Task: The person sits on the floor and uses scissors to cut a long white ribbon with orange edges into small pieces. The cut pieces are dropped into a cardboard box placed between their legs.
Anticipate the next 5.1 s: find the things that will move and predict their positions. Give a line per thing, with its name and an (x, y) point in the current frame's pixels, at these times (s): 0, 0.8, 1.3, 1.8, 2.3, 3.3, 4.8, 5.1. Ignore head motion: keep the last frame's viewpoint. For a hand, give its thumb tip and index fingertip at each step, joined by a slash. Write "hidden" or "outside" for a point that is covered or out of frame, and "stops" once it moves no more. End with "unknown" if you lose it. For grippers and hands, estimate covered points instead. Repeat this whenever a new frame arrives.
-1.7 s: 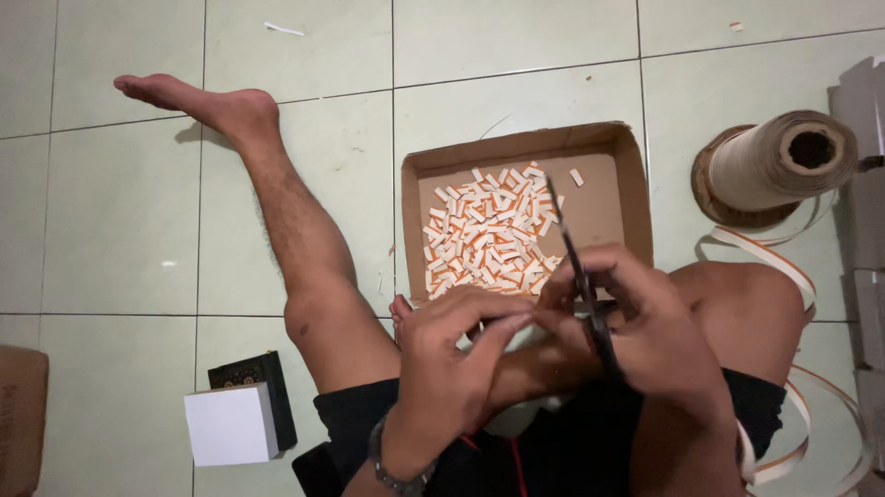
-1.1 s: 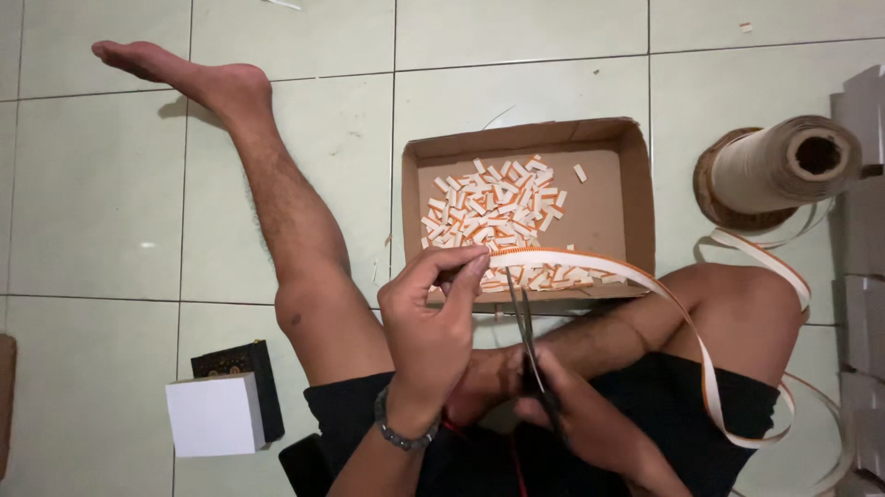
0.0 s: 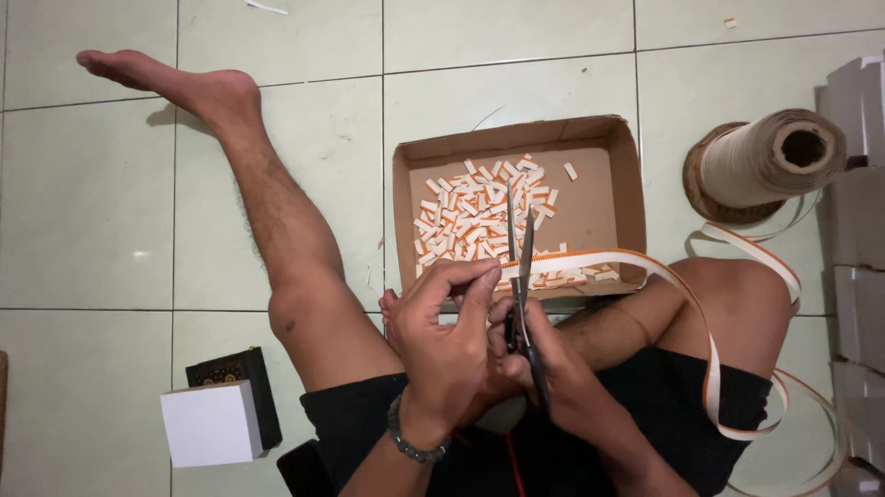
black-handled scissors: (520, 293) (529, 280) (560, 227) (554, 242) (538, 239) (560, 226) (630, 247) (636, 257)
long white ribbon with orange edges: (705, 331) (658, 328) (663, 330) (669, 333) (669, 340) (671, 345) (747, 280) (754, 270)
left hand: (490, 272)/(497, 269) (499, 257)/(506, 245) (487, 256)/(492, 256) (501, 319)/(503, 315) (497, 322)/(493, 312) (488, 282)/(491, 274) (492, 284)/(482, 244) (501, 290)/(505, 267)
right hand: (493, 361)/(490, 329) (507, 321)/(502, 298) (520, 268)/(544, 236) (527, 263)/(545, 243) (511, 260)/(531, 240) (544, 258)/(558, 228) (589, 292)/(608, 256) (599, 296)/(613, 265)

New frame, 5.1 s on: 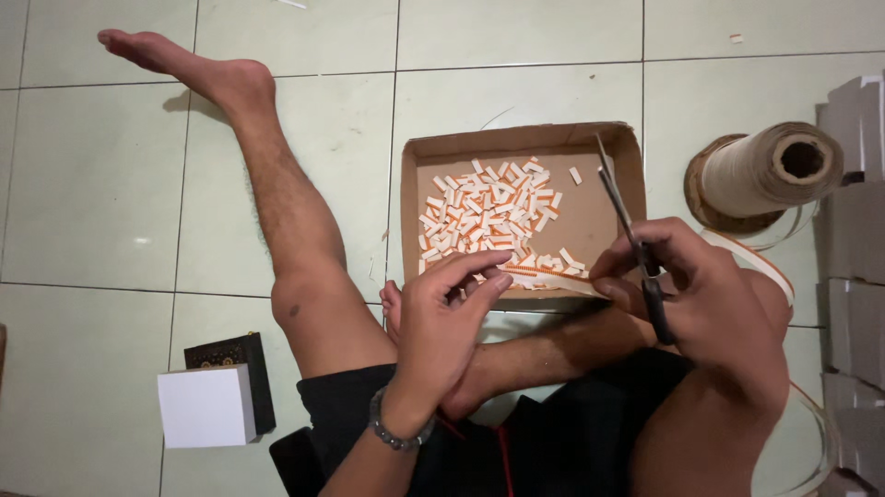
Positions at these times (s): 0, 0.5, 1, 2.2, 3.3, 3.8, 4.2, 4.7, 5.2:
black-handled scissors: (639, 251) (586, 251) (595, 266) (657, 254) (508, 310) (517, 287) stops
long white ribbon with orange edges: (754, 260) (754, 255) (714, 378) (743, 252) (671, 302) (682, 308) stops
left hand: (507, 278)/(511, 255) (514, 288)/(522, 288) (513, 298)/(518, 288) (498, 267)/(503, 266) (474, 249)/(479, 243) (492, 259)/(497, 253) (496, 257)/(501, 251) (500, 259)/(506, 255) (501, 261)/(506, 257)
right hand: (602, 288)/(616, 258) (553, 299)/(571, 260) (538, 305)/(564, 272) (604, 274)/(626, 215) (493, 362)/(491, 338) (502, 336)/(494, 307) (498, 342)/(492, 290) (504, 342)/(496, 275) (507, 347)/(494, 278)

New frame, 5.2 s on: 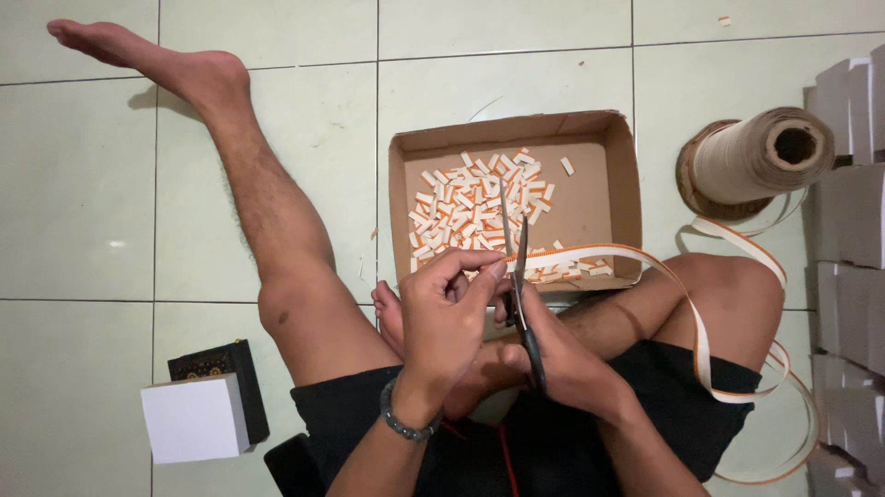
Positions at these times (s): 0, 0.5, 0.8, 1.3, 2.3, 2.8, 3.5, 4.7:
black-handled scissors: (516, 287) (514, 285) (513, 281) (565, 227) (537, 213) (522, 235) (574, 223) (569, 242)
long white ribbon with orange edges: (694, 311) (693, 311) (688, 310) (669, 325) (667, 318) (663, 327) (689, 376) (707, 379)
left hand: (499, 262)/(504, 258) (500, 261)/(503, 259) (496, 264)/(503, 261) (482, 247)/(487, 236) (477, 263)/(475, 251) (516, 259)/(517, 248) (505, 257)/(508, 247) (516, 265)/(523, 258)
right hand: (509, 352)/(490, 278) (504, 339)/(491, 320) (509, 337)/(489, 306) (535, 257)/(542, 225) (557, 245)/(557, 222) (508, 267)/(526, 230) (530, 266)/(546, 231) (535, 284)/(542, 240)

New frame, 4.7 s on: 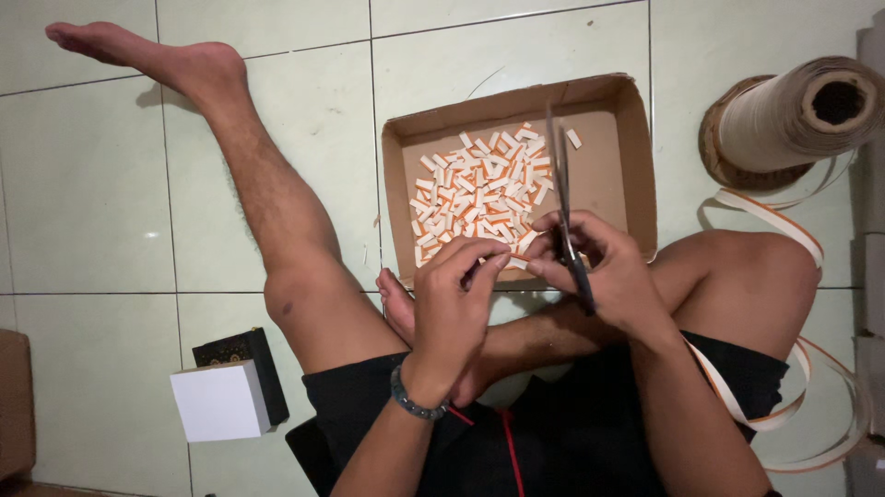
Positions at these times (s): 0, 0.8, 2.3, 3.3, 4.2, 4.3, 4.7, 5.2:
black-handled scissors: (566, 228) (573, 236) (571, 253) (524, 290) stops
long white ribbon with orange edges: (712, 377) (710, 372) (713, 373) (711, 343) (705, 342) stops
left hand: (505, 255)/(512, 249) (515, 263)/(523, 259) (527, 279)/(530, 273) (496, 272)/(503, 266) (490, 270)/(497, 263) (490, 271)/(497, 265) (494, 271)/(501, 265) (498, 272)/(504, 266)
right hand: (530, 273)/(538, 226) (536, 275)/(543, 236) (532, 289)/(542, 250) (506, 362)/(491, 309) (506, 369)/(490, 294) (507, 369)/(492, 294) (508, 370)/(496, 276) (514, 368)/(494, 302)

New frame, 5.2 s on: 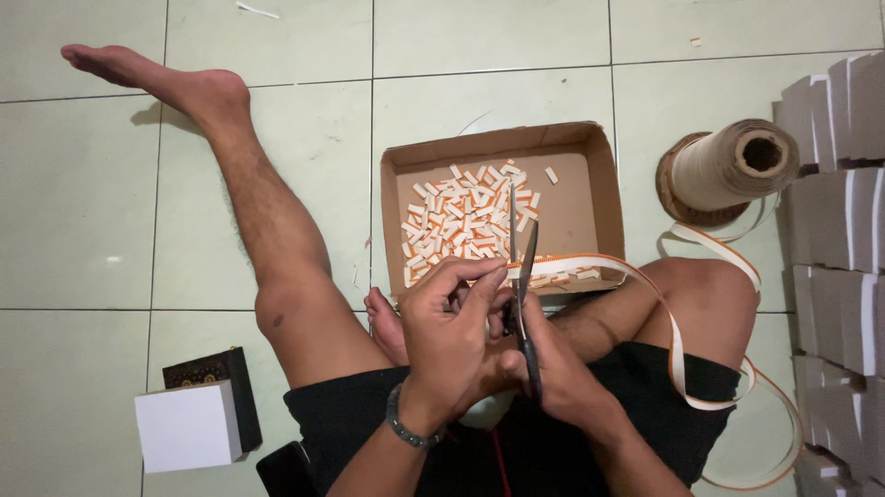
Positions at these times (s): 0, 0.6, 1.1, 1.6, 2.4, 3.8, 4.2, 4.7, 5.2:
black-handled scissors: (520, 293) (516, 287) (516, 272) (543, 229) (553, 196) (570, 262) (602, 274) (603, 282) (611, 278)
long white ribbon with orange edges: (673, 324) (672, 318) (645, 323) (655, 334) (697, 233) (715, 241) (714, 241) (716, 242) (577, 240)
left hand: (499, 272)/(504, 267) (497, 267)/(503, 263) (492, 252)/(494, 241) (486, 260)/(486, 249) (453, 242)/(458, 235) (508, 287)/(505, 280) (517, 300)/(519, 297) (530, 310)/(524, 295) (437, 235)/(440, 230)
right hand: (513, 357)/(488, 308) (508, 350)/(493, 322) (493, 317)/(491, 293) (561, 262)/(563, 231) (523, 239)/(538, 209) (538, 310)/(550, 262) (536, 319)/(564, 279) (539, 322)/(556, 296) (586, 316)/(563, 278)

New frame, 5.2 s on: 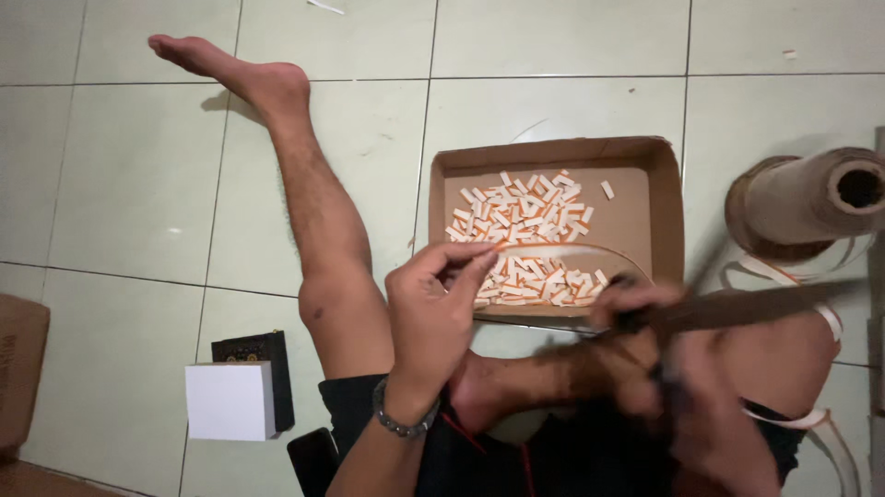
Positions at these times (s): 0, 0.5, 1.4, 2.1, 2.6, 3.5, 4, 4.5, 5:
black-handled scissors: (678, 318) (550, 331) (555, 322) (551, 318) (564, 276) (580, 219) (620, 240) (664, 234) (641, 262)
long white ribbon with orange edges: (639, 269) (690, 348) (699, 354) (692, 358) (678, 340) (702, 386) (762, 431) (755, 436) (792, 465)
left hand: (491, 254)/(495, 248) (526, 284)/(531, 282) (538, 293)/(543, 291) (537, 292)/(543, 287) (530, 263)/(536, 248) (520, 270)/(519, 241) (554, 283)/(561, 268) (554, 284)/(543, 249) (565, 292)/(557, 264)
right hand: (646, 356)/(622, 310) (530, 397)/(525, 359) (534, 393)/(525, 345) (526, 370)/(518, 335) (539, 313)/(545, 290) (591, 256)/(598, 225) (564, 274)/(577, 243) (584, 282)/(617, 248) (584, 308)/(602, 270)

